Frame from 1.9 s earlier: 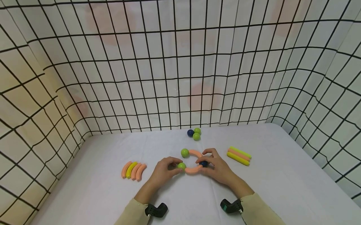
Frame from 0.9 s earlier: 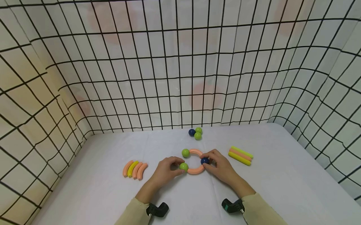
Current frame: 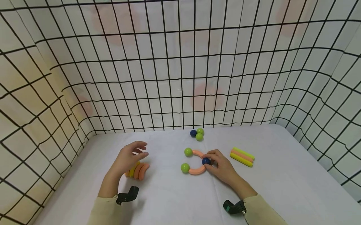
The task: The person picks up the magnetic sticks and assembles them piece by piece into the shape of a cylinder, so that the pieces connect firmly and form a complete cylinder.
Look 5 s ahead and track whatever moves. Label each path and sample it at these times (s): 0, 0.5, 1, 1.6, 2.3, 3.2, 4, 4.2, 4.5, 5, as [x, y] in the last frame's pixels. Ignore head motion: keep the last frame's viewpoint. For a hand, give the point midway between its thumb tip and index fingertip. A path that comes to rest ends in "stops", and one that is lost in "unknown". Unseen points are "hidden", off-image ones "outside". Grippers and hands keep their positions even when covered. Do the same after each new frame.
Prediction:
curved pink magnetic stick: [127, 174] [127, 174] [128, 169] [128, 167] [129, 157] [145, 152] [165, 159] [168, 159] [173, 160] [178, 160]
left hand: [150, 149] [133, 156] [134, 162] [136, 162] [137, 151] [149, 147] [171, 154] [174, 154] [179, 155] [183, 155]

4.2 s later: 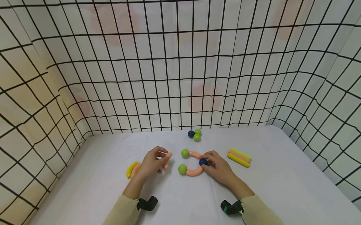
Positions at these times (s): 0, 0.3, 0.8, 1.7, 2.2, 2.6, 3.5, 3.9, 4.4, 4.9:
curved pink magnetic stick: [166, 159] [171, 160] [176, 160] [177, 160] [178, 161] [179, 161] [179, 162] [180, 159] [183, 154] [183, 154]
left hand: [172, 155] [177, 155] [181, 156] [182, 156] [183, 156] [183, 157] [183, 157] [181, 155] [182, 156] [184, 162]

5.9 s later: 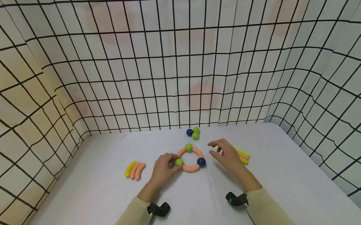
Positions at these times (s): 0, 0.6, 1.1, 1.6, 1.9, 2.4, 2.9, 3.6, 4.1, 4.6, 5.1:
straight lime-green magnetic stick: [243, 153] [243, 153] [237, 150] [240, 149] [241, 149] [241, 143] [234, 138] [219, 141] [208, 147] [203, 151] [202, 152]
right hand: [211, 149] [239, 143] [241, 146] [243, 148] [244, 148] [244, 143] [237, 137] [221, 143] [210, 148] [205, 152] [205, 153]

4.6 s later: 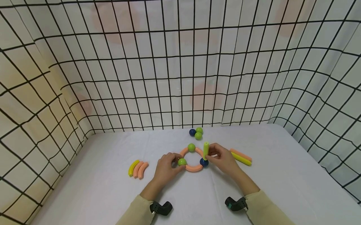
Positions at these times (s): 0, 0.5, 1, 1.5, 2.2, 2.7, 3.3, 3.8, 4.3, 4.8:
curved pink magnetic stick: [184, 152] [184, 152] [183, 152] [183, 152] [183, 153] [182, 153] [182, 154] [181, 156] [180, 162] [183, 166]
straight lime-green magnetic stick: [206, 151] [205, 151] [205, 151] [205, 151] [205, 150] [205, 149] [205, 150] [205, 149] [204, 146] [202, 143]
straight pink magnetic stick: [241, 155] [241, 155] [241, 155] [241, 155] [241, 155] [239, 154] [243, 153] [241, 147] [236, 145] [223, 150]
left hand: [186, 162] [186, 162] [186, 162] [186, 162] [187, 163] [187, 165] [182, 159] [184, 162] [186, 166] [189, 168]
right hand: [208, 153] [207, 153] [207, 153] [220, 144] [240, 147] [240, 150] [241, 150] [239, 142] [232, 138] [221, 145]

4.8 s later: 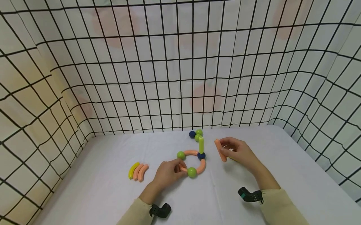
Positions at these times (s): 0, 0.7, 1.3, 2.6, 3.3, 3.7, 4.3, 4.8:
curved pink magnetic stick: [183, 168] [186, 171] [187, 171] [186, 171] [190, 173] [195, 173] [204, 175] [203, 175]
straight lime-green magnetic stick: [201, 145] [199, 143] [199, 144] [200, 144] [193, 141] [189, 142] [183, 151] [182, 151]
straight pink magnetic stick: [221, 150] [200, 160] [196, 161] [197, 161] [202, 159] [205, 155] [206, 152] [204, 151]
left hand: [189, 170] [192, 171] [193, 171] [185, 158] [186, 162] [188, 165] [191, 171] [183, 154]
right hand: [220, 146] [204, 156] [200, 158] [197, 169] [201, 166] [205, 162] [207, 159] [206, 158]

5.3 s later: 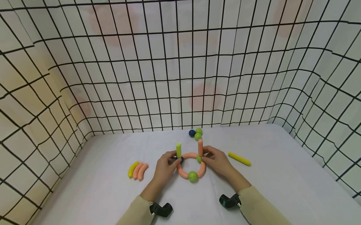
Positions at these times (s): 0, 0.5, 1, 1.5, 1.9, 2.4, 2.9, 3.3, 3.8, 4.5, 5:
straight yellow magnetic stick: [240, 159] [240, 159] [240, 159] [240, 159] [240, 159] [240, 159] [237, 156] [238, 154] [232, 148] [215, 148] [205, 154]
right hand: [203, 153] [200, 153] [200, 152] [200, 153] [205, 152] [231, 146] [237, 152] [237, 153] [231, 144] [215, 145] [207, 151]

